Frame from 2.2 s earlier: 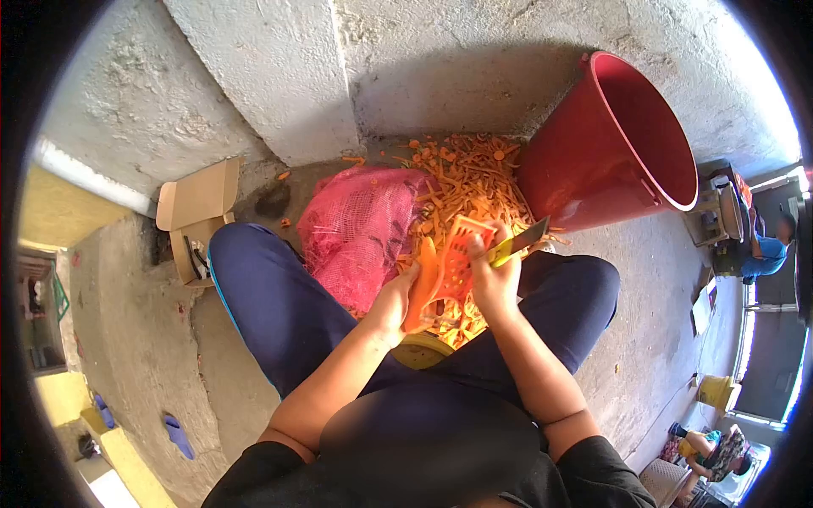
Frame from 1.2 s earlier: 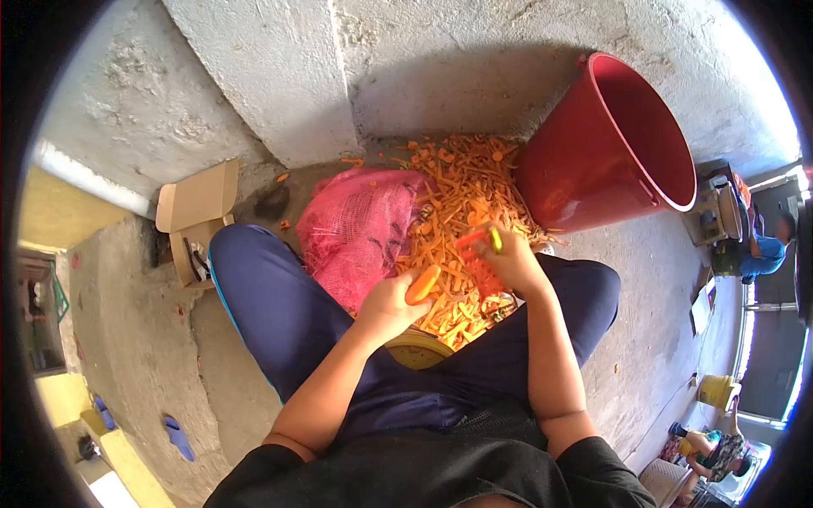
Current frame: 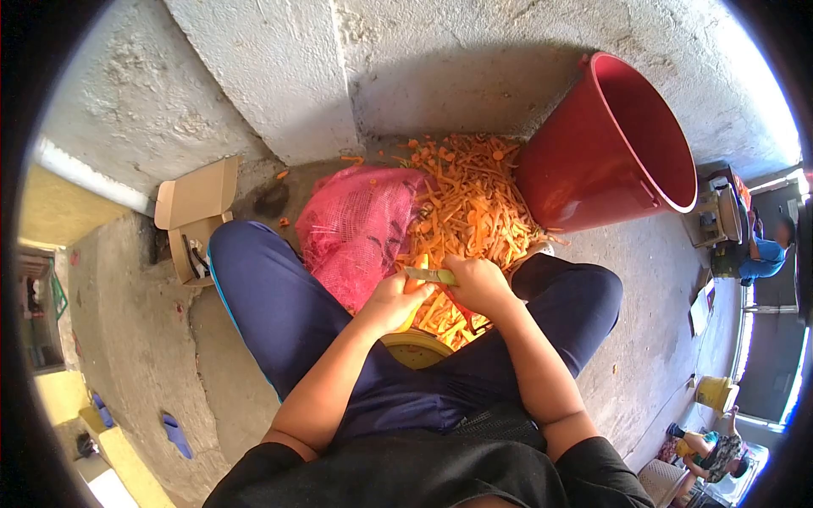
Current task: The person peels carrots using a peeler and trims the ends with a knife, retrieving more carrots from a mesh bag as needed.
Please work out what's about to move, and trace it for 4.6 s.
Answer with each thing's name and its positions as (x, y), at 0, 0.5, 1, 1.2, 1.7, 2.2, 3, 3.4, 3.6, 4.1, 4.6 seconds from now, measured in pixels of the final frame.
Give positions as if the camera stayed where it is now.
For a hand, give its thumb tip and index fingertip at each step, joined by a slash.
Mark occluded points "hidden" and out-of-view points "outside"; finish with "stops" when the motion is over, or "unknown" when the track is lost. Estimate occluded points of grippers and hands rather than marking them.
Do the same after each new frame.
orange plastic peeler: (462, 306) (479, 269) (470, 306) (470, 306) (471, 312) (468, 308) (458, 285) (451, 292) (461, 304) (453, 310) (458, 316)
knife with yellow-green handle: (432, 276) (478, 231) (448, 273) (450, 275) (451, 283) (445, 267) (479, 228) (462, 250) (439, 262) (434, 268) (441, 273)
carrot: (417, 276) (423, 289) (420, 279) (423, 284) (429, 293) (440, 312) (417, 260) (420, 269) (412, 260) (414, 261) (421, 266)
left hand: (429, 286)/(425, 283) (438, 298)/(434, 284) (434, 290)/(427, 274) (438, 297)/(432, 283) (438, 304)/(428, 292) (447, 323)/(437, 308) (418, 271)/(416, 250) (430, 286)/(421, 259) (424, 276)/(412, 255) stops
right hand: (447, 283)/(453, 270) (479, 245)/(487, 240) (453, 285)/(450, 274) (453, 284)/(450, 274) (452, 287)/(449, 276) (454, 281)/(456, 271) (451, 249)/(441, 246) (447, 257)/(448, 253) (447, 275)/(449, 265) (444, 279)/(448, 271) (447, 281)/(449, 274)

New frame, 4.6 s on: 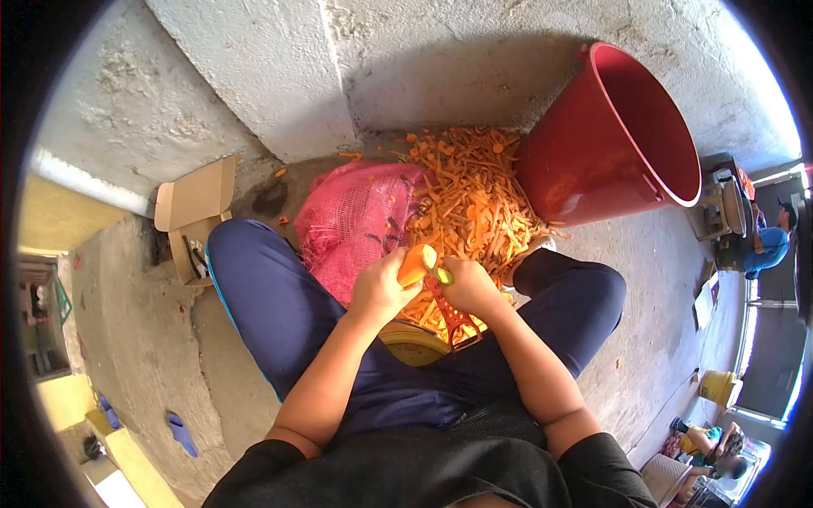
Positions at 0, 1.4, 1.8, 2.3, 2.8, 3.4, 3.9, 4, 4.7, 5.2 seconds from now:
orange plastic peeler: (455, 315) (476, 271) (494, 257) (529, 249) (516, 189) (498, 178) stops
knife with yellow-green handle: (437, 272) (480, 228) (511, 223) (549, 205) (525, 154) (507, 152) (505, 155) (505, 155) (506, 154) (507, 149)
carrot: (415, 265) (399, 302) (600, 135) hidden hidden hidden hidden hidden hidden hidden
pink mesh bag: (354, 226) (354, 226) (354, 226) (354, 226) (359, 215) (364, 205) (363, 213) (363, 214) stops
left hand: (420, 278)/(412, 257) (401, 311)/(392, 295) (599, 158)/(585, 117) (314, 243)/(312, 243) (334, 236)/(338, 231) (355, 223)/(352, 227) (339, 234)/(335, 240) (337, 235)/(332, 240) (334, 233)/(329, 239) (330, 239)/(323, 244)
right hand: (443, 280)/(446, 273) (482, 243)/(483, 242) (503, 231)/(507, 231) (532, 213)/(540, 218) (516, 160)/(519, 162) (497, 154)/(506, 157) stops

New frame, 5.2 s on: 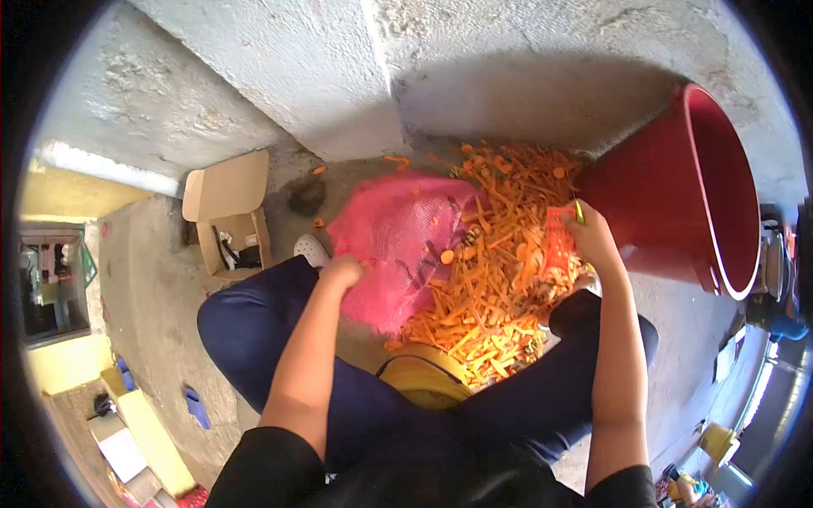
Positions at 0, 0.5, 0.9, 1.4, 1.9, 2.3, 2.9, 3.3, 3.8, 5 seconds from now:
orange plastic peeler: (558, 244) (569, 295) (532, 353) (523, 338) (494, 352) (574, 285) (485, 366) (578, 303) (490, 366) (518, 336)
knife with yellow-green handle: (578, 210) (618, 258) (586, 318) (578, 320) (549, 328) (620, 282) (534, 349) (630, 302) (544, 346) (566, 331)
carrot: hidden (385, 367) (434, 373) (459, 366) (471, 372) (477, 401) (469, 385) (469, 375) (470, 382) (467, 384)
pink mesh bag: (396, 245) (389, 281) stops
left hand: (365, 269)/(357, 271) (379, 388)/(380, 340) (419, 335)/(450, 348) (463, 342)/(481, 350) (470, 334)/(495, 355) (481, 366)/(501, 391) (472, 342)/(498, 352) (471, 343)/(491, 364) (469, 338)/(502, 349) (469, 343)/(492, 369)
right hand: (564, 216)/(571, 217) (587, 261)/(579, 259) (551, 322)/(545, 312) (546, 309)/(540, 312) (519, 324)/(514, 320) (607, 268)/(601, 278) (509, 334)/(512, 341) (612, 284)/(605, 290) (515, 335)/(516, 346) (551, 311)/(555, 311)

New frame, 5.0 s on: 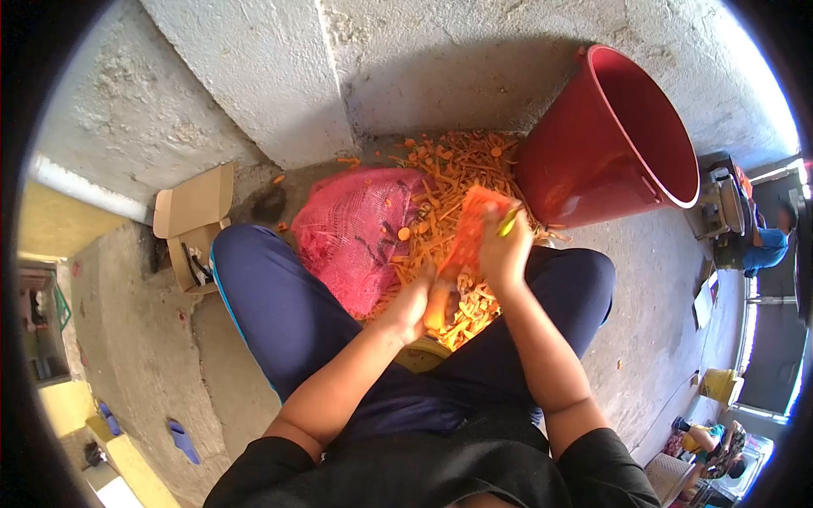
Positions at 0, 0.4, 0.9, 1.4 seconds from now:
orange plastic peeler: (470, 235) (487, 231) (492, 215) (457, 254)
knife with yellow-green handle: (511, 221) (543, 217) (532, 205) (512, 228)
carrot: (438, 304) (438, 284) (443, 298) (432, 285)
left hand: (431, 262)/(457, 284) (424, 258)/(450, 264) (437, 270)/(460, 291) (424, 258)/(453, 268)
right hand: (491, 204)/(496, 207) (507, 203)/(509, 218) (511, 189)/(515, 195) (474, 221)/(474, 231)

